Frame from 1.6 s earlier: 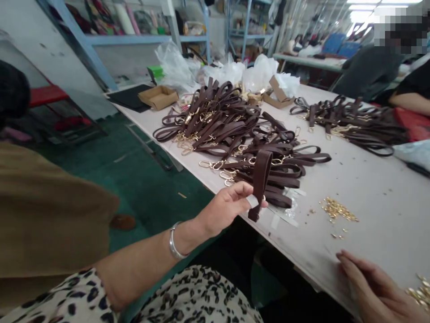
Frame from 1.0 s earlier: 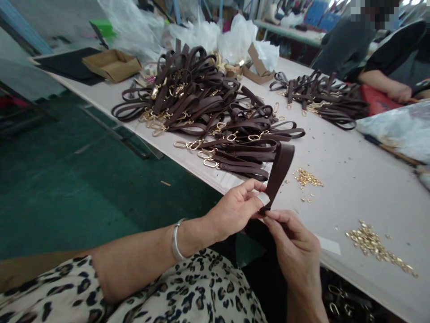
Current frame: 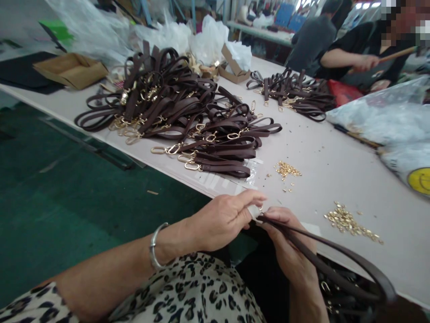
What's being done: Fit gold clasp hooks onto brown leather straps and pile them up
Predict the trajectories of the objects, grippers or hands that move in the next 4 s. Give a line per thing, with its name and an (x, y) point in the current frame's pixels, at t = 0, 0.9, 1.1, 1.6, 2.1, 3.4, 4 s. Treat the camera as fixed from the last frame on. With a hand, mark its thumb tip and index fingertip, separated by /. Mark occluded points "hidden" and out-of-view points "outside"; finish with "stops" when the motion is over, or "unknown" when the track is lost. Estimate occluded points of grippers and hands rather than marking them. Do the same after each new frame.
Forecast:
brown leather loop strap with gold clasp: (322, 253) (317, 224) (317, 228) (284, 204) (276, 195) (292, 192) (309, 212)
left hand: (261, 214)/(273, 210) (280, 238)/(276, 233) (271, 240)/(274, 240) (267, 230)/(263, 229) (268, 221)/(264, 220) (264, 221)/(274, 219) (274, 237)/(273, 229)
right hand: (266, 225)/(265, 219) (281, 234)/(282, 222) (282, 236)/(281, 227) (303, 223)/(305, 211) (329, 216)/(322, 210) (280, 220)/(287, 219) (275, 229)/(286, 218)

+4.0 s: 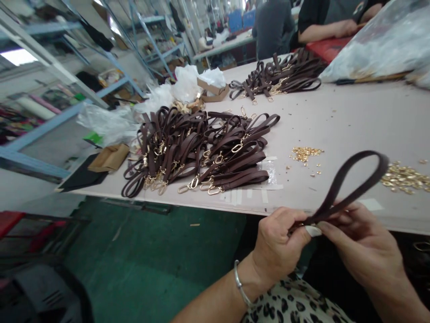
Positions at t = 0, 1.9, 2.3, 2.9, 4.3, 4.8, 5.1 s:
brown leather loop strap with gold clasp: hidden (246, 179) (246, 179) (241, 182) (286, 174) (295, 177) (307, 190)
left hand: (316, 231)/(312, 223) (224, 190)/(226, 179) (225, 190)/(233, 180) (212, 195)/(217, 189) (276, 206)/(277, 199) (276, 217)/(288, 203) (288, 222)/(297, 213)

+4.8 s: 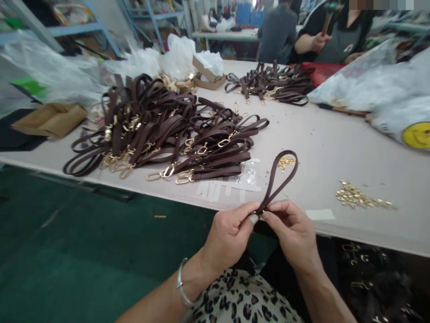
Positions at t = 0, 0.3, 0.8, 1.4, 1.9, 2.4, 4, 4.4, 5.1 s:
brown leather loop strap with gold clasp: (277, 182) (285, 196) (274, 193) (285, 197) (290, 195) (294, 196) hidden hidden hidden
brown leather loop strap with gold clasp: hidden hidden hidden hidden hidden hidden hidden (181, 142) (223, 158)
left hand: (254, 219)/(268, 206) (265, 224)/(274, 217) (264, 217)/(269, 210) (276, 226)/(274, 217) (273, 226)/(273, 221) (270, 229)/(280, 221) (179, 160)/(177, 159) (174, 158)/(174, 156) (221, 187)/(221, 182)
right hand: (266, 213)/(269, 212) (273, 218)/(279, 219) (352, 207)/(349, 204) (338, 205)/(343, 204) (277, 226)/(281, 224) (278, 227)/(282, 223) unknown

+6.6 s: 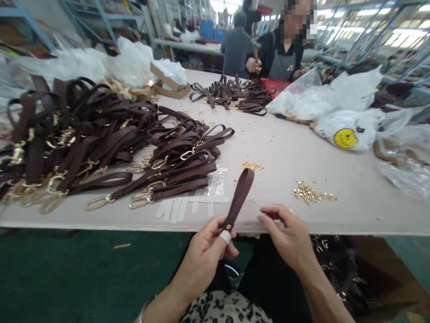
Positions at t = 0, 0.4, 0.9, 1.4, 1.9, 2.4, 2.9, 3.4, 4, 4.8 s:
brown leather loop strap with gold clasp: (239, 199) (235, 198) (245, 202) (246, 199) (247, 201) (259, 204) hidden hidden hidden hidden
brown leather loop strap with gold clasp: (138, 184) (138, 184) (138, 184) (138, 184) (138, 184) (138, 184) (138, 184) (137, 183) (167, 189) (235, 198)
left hand: (232, 230)/(237, 224) (220, 227)/(232, 226) (240, 236)/(234, 231) (237, 234)/(240, 226) (233, 240)/(240, 233) (242, 251)/(248, 232) (112, 198)/(116, 188) (108, 200)/(111, 194) (168, 223)/(174, 215) (218, 239)/(228, 227)
right hand: (264, 216)/(264, 212) (301, 200)/(297, 195) (296, 198)/(294, 194) (242, 232)/(241, 227) (244, 236)/(242, 238) unknown

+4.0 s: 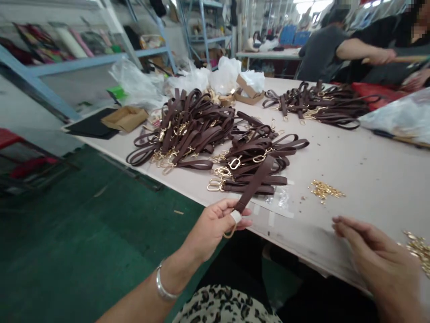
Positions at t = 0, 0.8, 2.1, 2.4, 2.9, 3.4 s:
brown leather loop strap with gold clasp: (254, 185) (314, 217) (317, 223) (323, 238) (325, 234) (332, 233)
left hand: (248, 213)/(248, 208) (289, 251)/(299, 243) (291, 246)/(293, 235) (306, 261)/(301, 252) (306, 259)/(302, 252) (302, 259)/(305, 254)
right hand: (343, 226)/(341, 220) (295, 252)/(293, 248) outside outside unknown

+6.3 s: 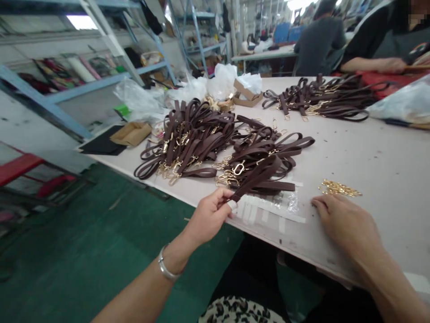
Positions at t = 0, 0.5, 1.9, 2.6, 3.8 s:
brown leather loop strap with gold clasp: (252, 181) (290, 199) (334, 221) (312, 216) (322, 216)
left hand: (234, 203)/(237, 200) (284, 231)/(282, 223) (304, 254)/(322, 243) (291, 237)/(299, 233) (316, 263)/(310, 254)
right hand: (317, 200)/(316, 202) (327, 217)/(324, 219) (315, 250)/(320, 255) outside/(429, 241) (320, 256)/(318, 252)

